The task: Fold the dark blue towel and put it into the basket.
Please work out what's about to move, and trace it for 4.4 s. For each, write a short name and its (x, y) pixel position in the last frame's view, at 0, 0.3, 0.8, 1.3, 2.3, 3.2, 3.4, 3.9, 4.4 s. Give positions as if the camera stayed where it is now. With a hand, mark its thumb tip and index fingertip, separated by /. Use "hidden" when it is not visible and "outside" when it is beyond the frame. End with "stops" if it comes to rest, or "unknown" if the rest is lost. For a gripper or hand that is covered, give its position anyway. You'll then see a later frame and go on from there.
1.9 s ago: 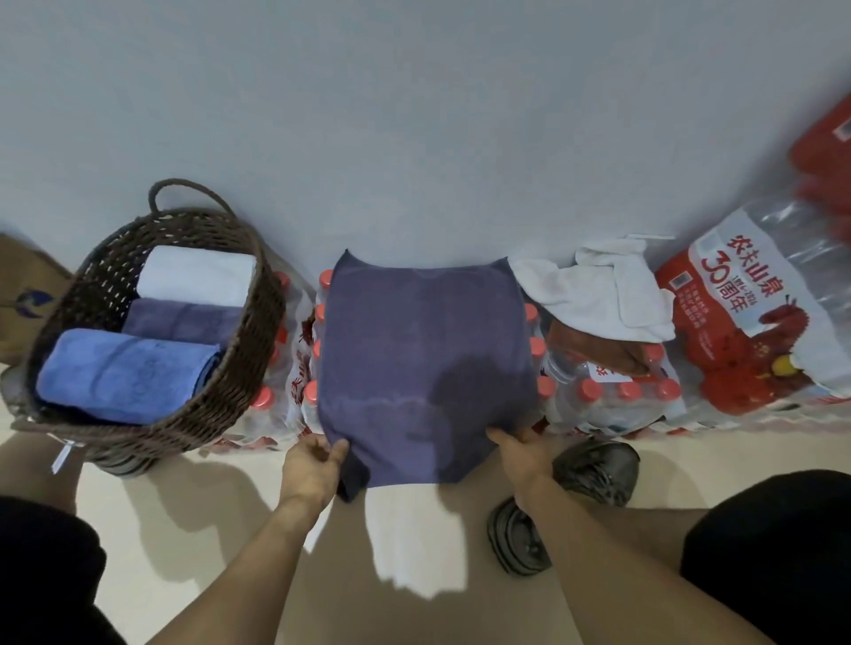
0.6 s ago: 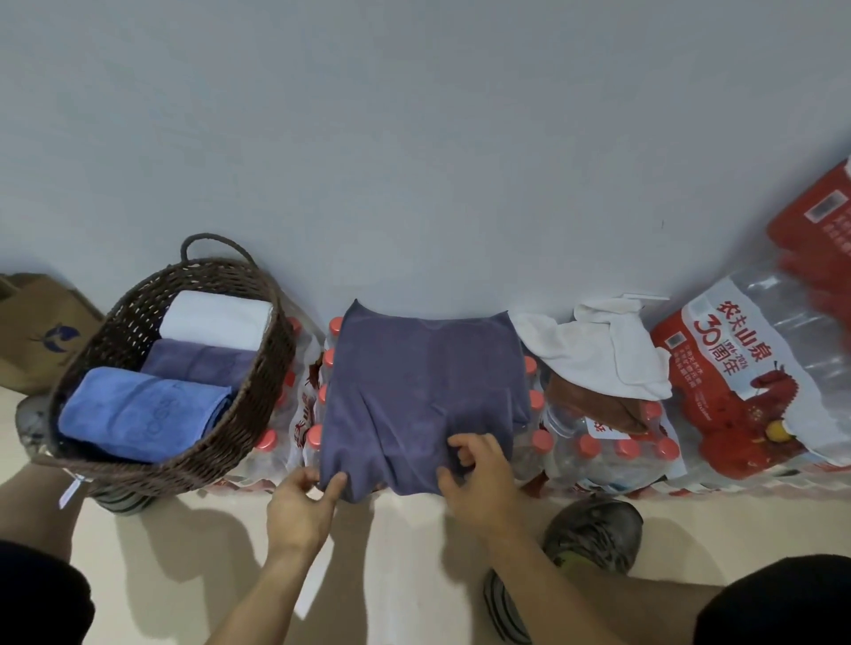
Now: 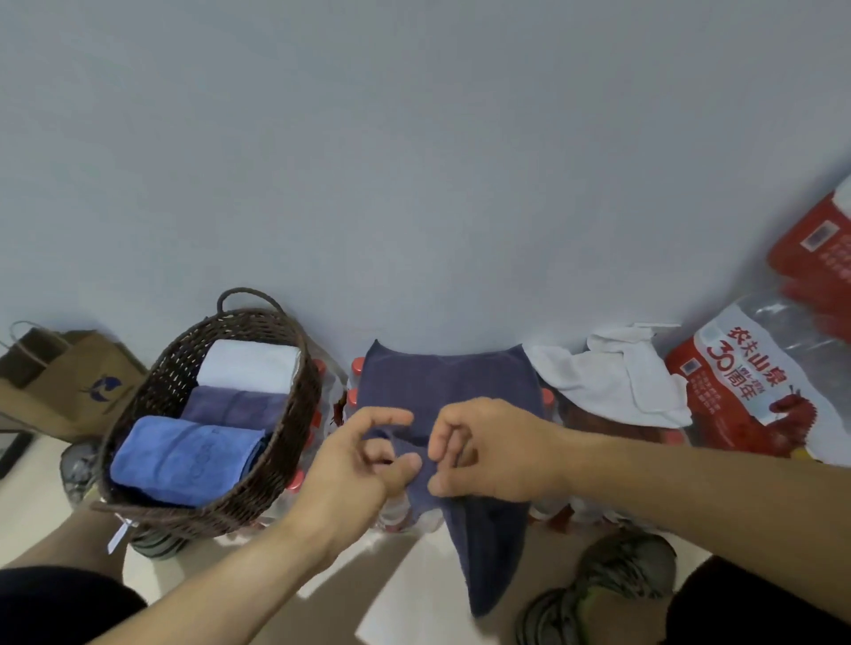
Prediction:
dark blue towel: (452, 386) (437, 389) (424, 427) (428, 415) (455, 420) (449, 431) (450, 422) (456, 409) (484, 412)
left hand: (414, 463)/(412, 427) (396, 446)/(402, 414) (394, 405)/(389, 419) (359, 358)/(365, 381) (362, 343)/(361, 356) (382, 345)/(376, 350) (376, 335)/(376, 337) (356, 329)/(367, 335) (342, 351)/(343, 367)
right hand: (433, 489)/(439, 463) (400, 437)/(410, 448) (412, 380)/(412, 407) (492, 449)/(490, 455) (555, 330)/(541, 337) (511, 359)/(520, 356) (509, 350)/(517, 338) (539, 337)/(546, 339) (604, 330)/(629, 354)

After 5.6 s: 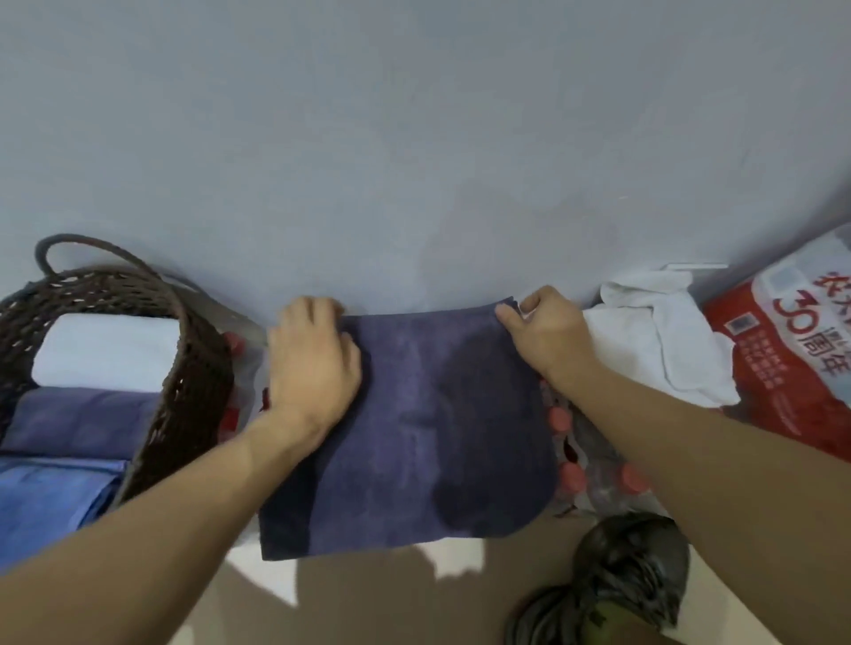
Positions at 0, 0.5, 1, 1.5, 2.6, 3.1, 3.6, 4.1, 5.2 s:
dark blue towel: (415, 428) (399, 420) (396, 428) (396, 429) (418, 437) (412, 455) (422, 429) (423, 271) (428, 497)
left hand: (340, 339)/(334, 319) (491, 434)/(492, 385) (490, 433)/(494, 387) (489, 435)/(495, 388) (269, 536)/(234, 556) (273, 558)/(283, 557) (231, 431)/(249, 439) (188, 155)/(190, 161) (262, 624)/(264, 618)
right hand: (501, 304)/(522, 312) (520, 481)/(560, 491) (530, 490)/(569, 516) (516, 526)/(542, 559) (547, 513)/(544, 518) (546, 546)/(536, 539) (601, 402)/(591, 407) (660, 144)/(662, 150) outside/(618, 601)

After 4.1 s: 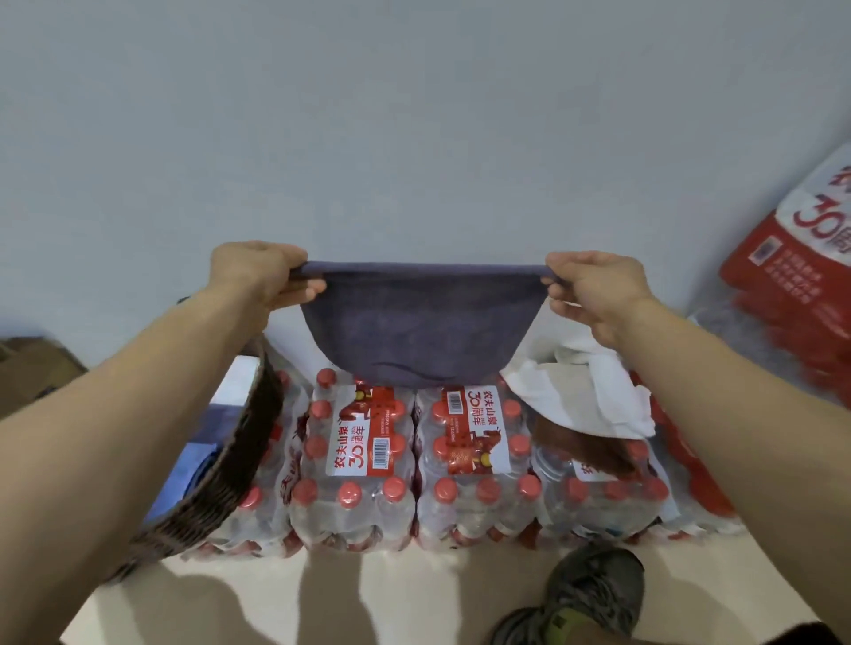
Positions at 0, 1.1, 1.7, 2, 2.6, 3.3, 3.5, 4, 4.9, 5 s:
dark blue towel: (423, 319) (420, 470) (424, 428) (418, 428) (420, 423) (424, 461) (419, 463) stops
left hand: (303, 254)/(305, 257) (302, 554)/(305, 547) (334, 378)/(328, 398) (340, 372)/(335, 383) (337, 400)/(317, 416) (331, 444)/(314, 430) (388, 448)/(384, 413) (380, 456)/(368, 413) stops
right hand: (547, 259)/(548, 262) (548, 584)/(550, 552) (517, 416)/(513, 417) (505, 401)/(509, 407) (491, 406)/(513, 415) (499, 450)/(520, 466) (505, 434)/(510, 453) (496, 429)/(510, 437) (490, 408)/(492, 425) (498, 416)/(500, 438)

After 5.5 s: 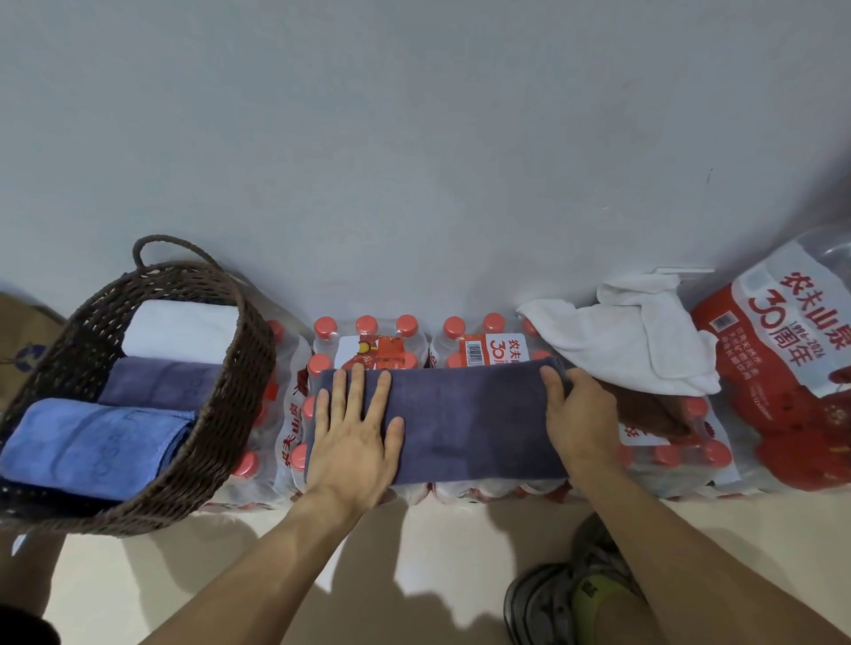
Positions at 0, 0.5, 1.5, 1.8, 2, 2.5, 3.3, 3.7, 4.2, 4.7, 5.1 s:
dark blue towel: (436, 424) (476, 417) (407, 416) (401, 417) (393, 416) (417, 409) (502, 409) (488, 400) (498, 400) (497, 416) (497, 418)
left hand: (395, 414)/(381, 365) (451, 413)/(443, 365) (383, 409)/(380, 390) (364, 400)/(351, 391) (372, 439)/(345, 444) (393, 419)/(382, 393) (446, 413)/(428, 367) (474, 463)/(465, 412) (473, 450)/(463, 426) (461, 411)/(448, 408) (459, 394)/(451, 403)
right hand: (550, 366)/(551, 389) (586, 354)/(586, 374) (395, 412)/(399, 382) (382, 427)/(391, 379) (378, 426)/(392, 375) (409, 419)/(378, 322) (536, 370)/(555, 351) (492, 462)/(493, 416) (530, 448)/(529, 417) (536, 397)/(548, 396) (539, 391)/(553, 389)

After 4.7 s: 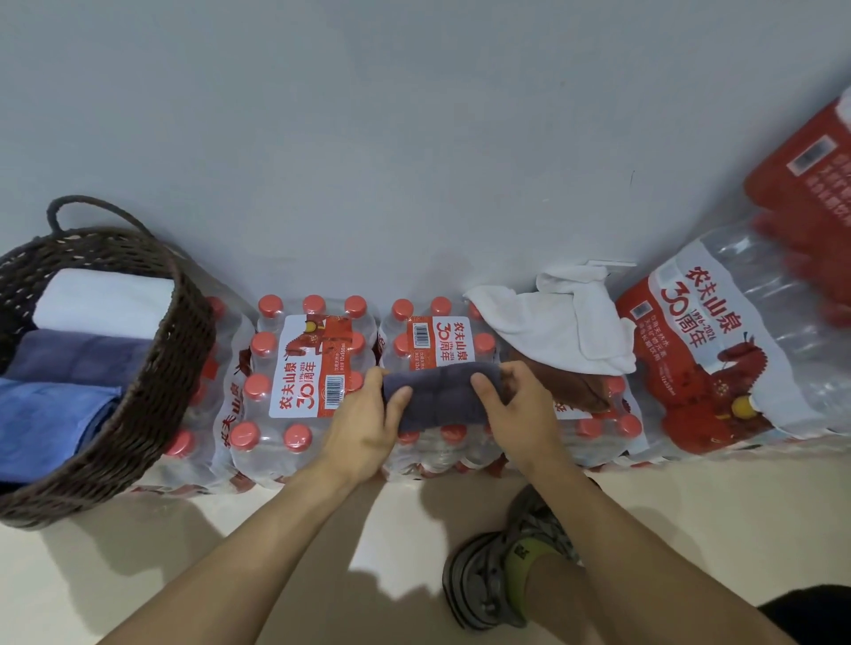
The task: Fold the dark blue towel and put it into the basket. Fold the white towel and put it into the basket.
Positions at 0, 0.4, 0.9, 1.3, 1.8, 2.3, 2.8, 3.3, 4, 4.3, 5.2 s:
dark blue towel: (441, 396) (442, 398) (436, 403) (428, 402) (256, 390) (138, 321) (161, 344) (161, 353) (74, 347) stops
white towel: (565, 323) (565, 323) (565, 323) (565, 323) (565, 323) (565, 323) (565, 323) (565, 323) (565, 323) (565, 323) (589, 308)
left hand: (406, 387)/(393, 386) (404, 372)/(397, 381) (407, 394)/(385, 368) (410, 364)/(422, 347) (166, 340)/(187, 328) outside (4, 318)/(7, 304) (42, 357)/(48, 325) (206, 293)/(209, 294) (477, 326)/(472, 336) (596, 230)/(577, 243)
right hand: (476, 374)/(488, 374) (480, 369)/(493, 368) (471, 371)/(489, 371) (416, 381)/(401, 313) (232, 390)/(245, 383) (55, 300)/(83, 281) (69, 363)/(65, 329) (80, 378)/(93, 347) (322, 317)/(324, 309) (564, 340)/(570, 321) (602, 215)/(581, 223)

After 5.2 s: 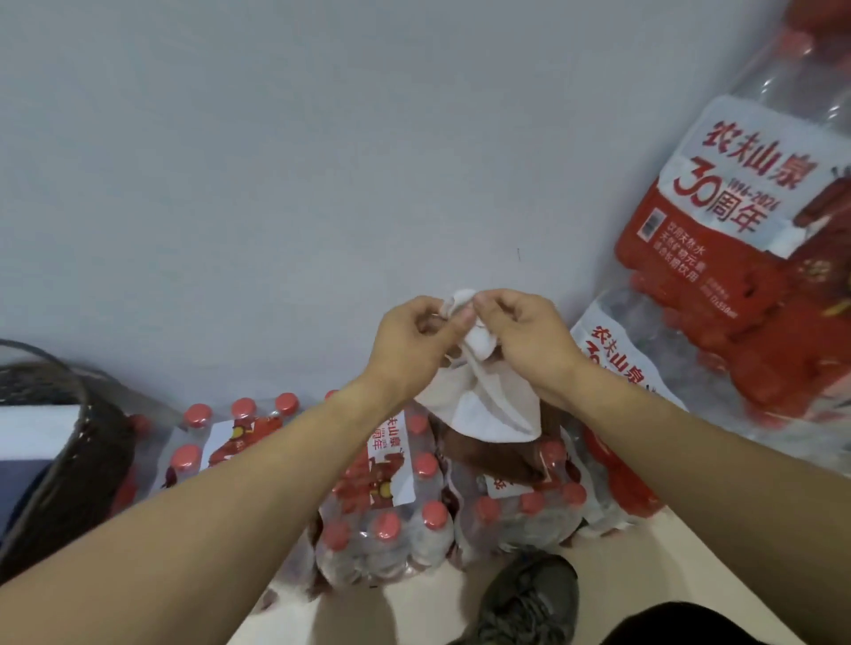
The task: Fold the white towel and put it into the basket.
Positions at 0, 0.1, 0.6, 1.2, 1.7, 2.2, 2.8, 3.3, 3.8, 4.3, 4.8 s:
white towel: (481, 383) (460, 369) (228, 351) outside (105, 472) (110, 487) (133, 479) (207, 441) (211, 380) (260, 431) (235, 428)
left hand: (471, 310)/(462, 322) (450, 292)/(429, 315) (214, 201)/(203, 266) outside (24, 352)/(21, 377) (8, 346)/(13, 356) (130, 373)/(121, 389) (211, 342)/(213, 324) (141, 252)/(139, 319) (218, 449)/(243, 458) (170, 312)/(219, 333)
right hand: (477, 296)/(461, 304) (461, 274)/(443, 298) (288, 165)/(330, 250) (234, 489)/(239, 413) (247, 548)/(246, 486) (318, 456)/(294, 399) (292, 358)/(303, 375) (124, 307)/(188, 343) (312, 349)/(294, 340) (227, 333)/(228, 338) (250, 412)/(263, 400)

